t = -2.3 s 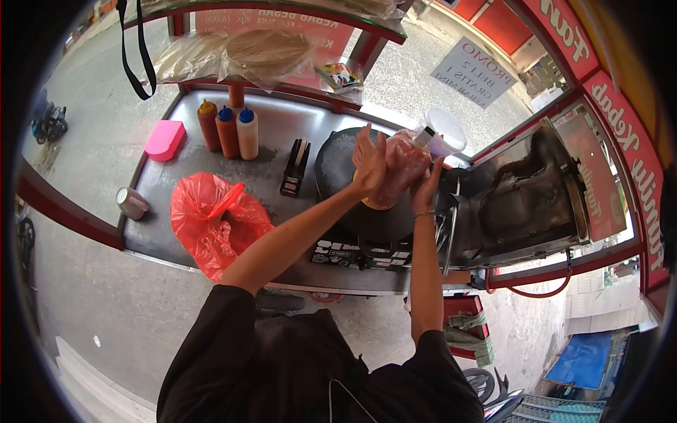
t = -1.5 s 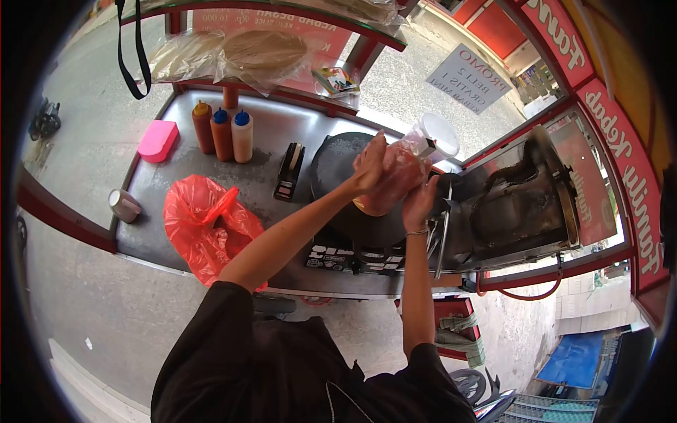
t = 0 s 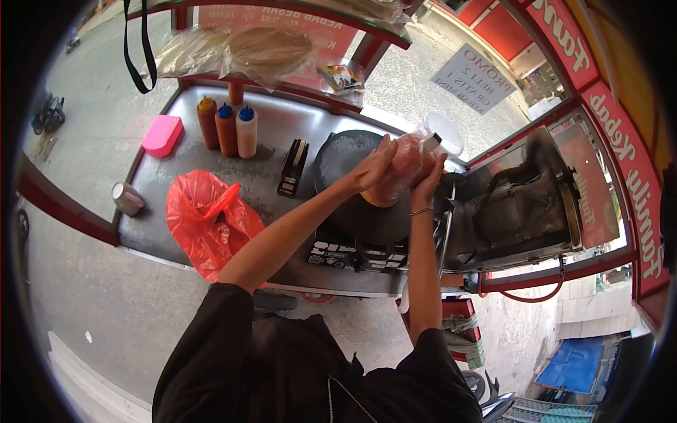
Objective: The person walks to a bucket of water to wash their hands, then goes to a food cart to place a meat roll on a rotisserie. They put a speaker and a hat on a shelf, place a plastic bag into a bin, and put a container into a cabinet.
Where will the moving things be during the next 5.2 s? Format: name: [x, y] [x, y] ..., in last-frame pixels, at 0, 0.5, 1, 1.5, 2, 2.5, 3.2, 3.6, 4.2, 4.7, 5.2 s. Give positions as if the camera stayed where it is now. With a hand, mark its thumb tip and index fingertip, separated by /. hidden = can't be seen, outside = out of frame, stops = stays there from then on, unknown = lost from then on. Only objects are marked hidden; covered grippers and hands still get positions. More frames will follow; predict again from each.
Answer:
red plastic bag: [212, 222] [212, 222] [209, 226] [201, 242] [320, 375] [375, 379] [393, 327] [369, 298] [381, 277] [391, 282] [340, 317]
white cap: hidden hidden hidden [223, 235] [317, 348] [359, 365] [372, 319] [361, 282] [366, 270] [370, 259] [384, 267]
left hand: [392, 143]/[392, 137] [397, 185]/[396, 151] [177, 197]/[174, 187] [176, 207]/[190, 200] [303, 347]/[308, 340] [362, 356]/[365, 356] [384, 314]/[385, 315] [358, 291]/[358, 291] [366, 285]/[369, 284] [350, 309]/[353, 309] [323, 318]/[323, 312]
right hand: [450, 159]/[430, 144] [452, 160]/[437, 158] [250, 233]/[257, 229] [218, 242]/[231, 225] [343, 377]/[344, 360] unknown

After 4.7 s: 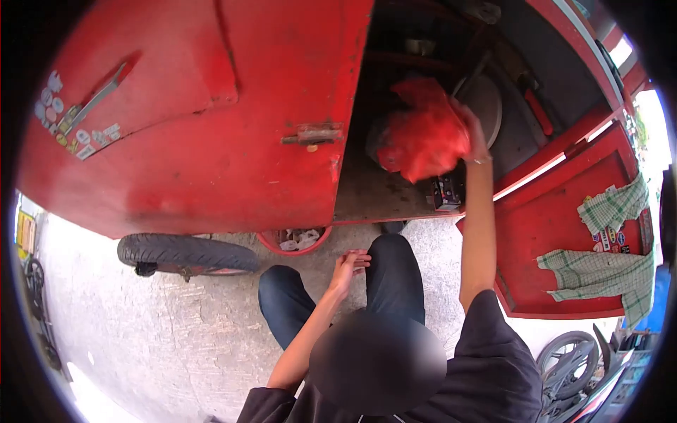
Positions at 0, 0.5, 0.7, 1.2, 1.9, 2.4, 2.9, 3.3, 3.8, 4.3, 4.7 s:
red plastic bag: [425, 135] [323, 267] [301, 289] [244, 289] [189, 316] [222, 325] [212, 329] [211, 314] [209, 323] [224, 323] [228, 312]
white cap: [379, 141] [412, 151] stops
red mesh waste basket: [295, 239] [295, 239] [295, 239] [327, 242] [319, 261] stops
crumpled white tissue and plastic scraps: [297, 239] [297, 239] [297, 239] [297, 239] [297, 239] [297, 239] [297, 239] [301, 273] [295, 273] [306, 275] [318, 244]
clear plastic container with scourer: hidden hidden hidden hidden [323, 261] hidden hidden hidden hidden hidden [351, 273]
left hand: [357, 250]/[366, 251] [265, 269]/[275, 259] [264, 301]/[256, 287] [182, 307]/[179, 289] [152, 321]/[155, 315] [184, 326]/[185, 322] [181, 338]/[174, 329] [185, 329]/[176, 318] [183, 341]/[172, 330] [189, 344]/[180, 333] [195, 325]/[184, 308]
right hand: [458, 111]/[441, 104] [376, 266]/[358, 246] [338, 278]/[321, 265] [322, 256]/[323, 263] [345, 278]/[352, 266] [313, 252]/[312, 250] [314, 263]/[310, 251] [326, 276]/[306, 252] [317, 287]/[303, 252] [312, 274]/[299, 253] [328, 275]/[332, 250]

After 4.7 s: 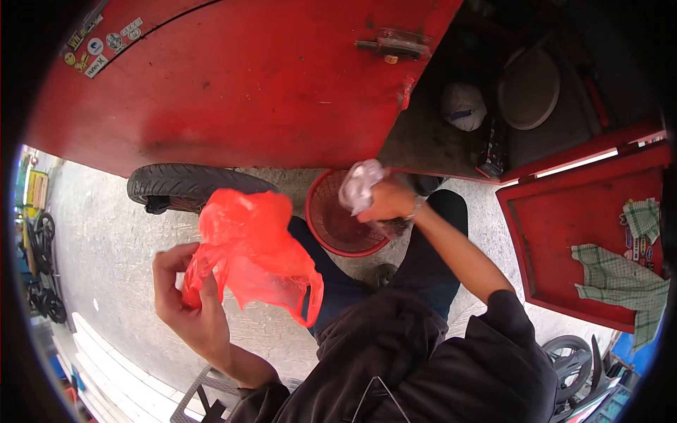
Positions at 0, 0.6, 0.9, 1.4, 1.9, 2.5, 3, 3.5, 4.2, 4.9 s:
red plastic bag: [252, 254] [367, 214] [358, 204] [357, 207] [360, 210] [339, 204] [351, 207] stops
crumpled white tissue and plastic scraps: [361, 185] [407, 118] [410, 120] [410, 120] [390, 160] [365, 206] [349, 213] stops
clear plastic container with scourer: [391, 223] [425, 156] [421, 145] stops
left hand: [206, 270]/[194, 247] [343, 184]/[339, 167] [334, 184]/[329, 175] [313, 208]/[308, 216] [332, 208]/[335, 220] [319, 198]/[322, 203] [318, 201]/[320, 204] [311, 201]/[314, 204] [308, 201]/[313, 206] [299, 190]/[299, 189]
right hand: [364, 222]/[370, 195] [404, 157]/[423, 113] [389, 232]/[399, 189] [410, 189]/[400, 180] [392, 119]/[406, 102] [371, 210]/[366, 188] [425, 113]/[420, 106] [411, 135]/[408, 121] [390, 188]/[393, 185] [397, 203]/[401, 200]

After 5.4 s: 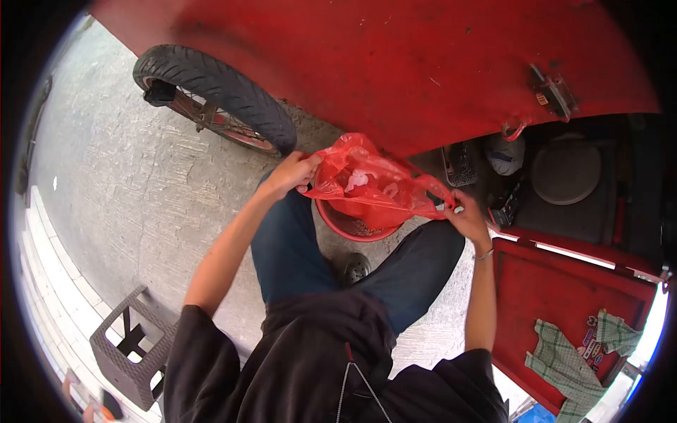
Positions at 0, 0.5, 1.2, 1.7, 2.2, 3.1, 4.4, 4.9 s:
red plastic bag: [370, 184] [360, 201] [355, 189] [354, 216] [347, 210] [347, 213] [350, 208] [354, 205]
left hand: [320, 158]/[311, 170] [302, 196]/[296, 206] [306, 163]/[313, 161] [310, 197]/[316, 178] [324, 181]/[325, 152] [317, 170]/[322, 162] [347, 152]/[343, 149] [340, 153]/[336, 154]
right hand: [445, 210]/[449, 204] [423, 237]/[416, 230] [409, 207]/[407, 200] [405, 226]/[409, 208] [411, 201]/[414, 184] [405, 192]/[398, 181] [395, 177]/[396, 171] [397, 170]/[392, 169]

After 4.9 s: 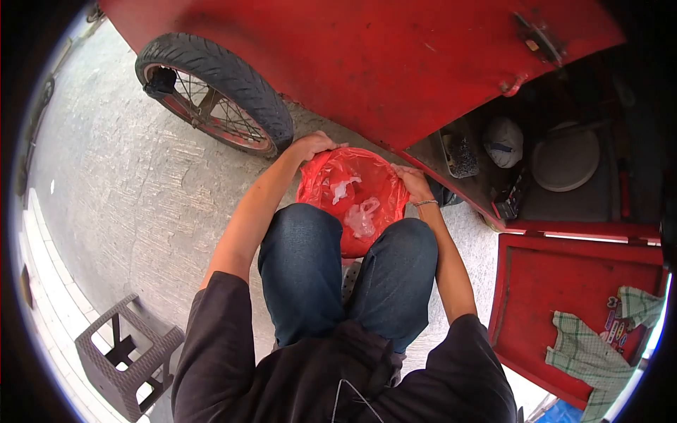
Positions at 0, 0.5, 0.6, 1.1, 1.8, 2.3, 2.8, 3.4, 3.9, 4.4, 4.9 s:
red plastic bag: [352, 197] [349, 203] [343, 205] [345, 209] [340, 196] [338, 195] [337, 187] [360, 175] [319, 155] hidden hidden
red mesh waste basket: [352, 203] [352, 203] [352, 203] [352, 203] [331, 200] [329, 199] [334, 193] [359, 176] [321, 158] hidden hidden
clear plastic container with scourer: [459, 153] [459, 153] [459, 153] [459, 153] [459, 153] [459, 153] [459, 153] [457, 142] [498, 216] hidden hidden
left hand: [337, 150]/[333, 152] [307, 185]/[295, 170] [302, 189]/[294, 174] [298, 200]/[296, 194] [306, 199]/[301, 181] [301, 196]/[299, 176] [300, 180]/[299, 165] [306, 158]/[304, 151] [229, 281]/[223, 279] unknown
right hand: [396, 166]/[390, 166] [402, 197]/[404, 204] [402, 201]/[402, 206] [391, 223]/[385, 221] [336, 226]/[323, 202] [331, 229]/[340, 228] [336, 211]/[347, 210] [441, 159]/[475, 135] [484, 239]/[522, 216] unknown

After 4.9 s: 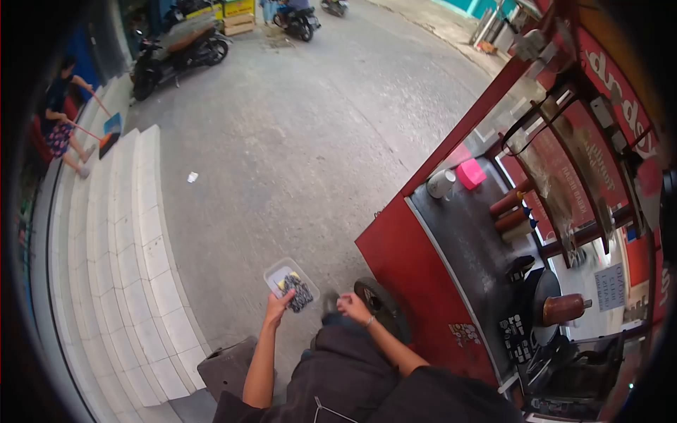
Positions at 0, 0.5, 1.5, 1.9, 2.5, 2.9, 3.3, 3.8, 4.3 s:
clear plastic container with scourer: [291, 284] [289, 176] [350, 114] [366, 140] [388, 211] [386, 246] [391, 239] [392, 242] [415, 155]
red cabinet door with pale inner edge: hidden [412, 188] [416, 166] [416, 155] [421, 149] stops
left hand: [295, 290]/[292, 286] [286, 192]/[284, 195] [335, 136]/[334, 137] [358, 152]/[355, 149] [392, 127]/[401, 123] [390, 112]/[397, 111] [391, 112]/[395, 111] [388, 112]/[394, 111] [392, 126]/[395, 124]
right hand: [339, 299]/[341, 293] [362, 207]/[375, 207] [365, 167]/[373, 180] [352, 174]/[350, 180] [375, 227]/[374, 232] [382, 259]/[376, 265] [374, 257]/[368, 259] [376, 254]/[371, 259] [340, 168]/[340, 169]

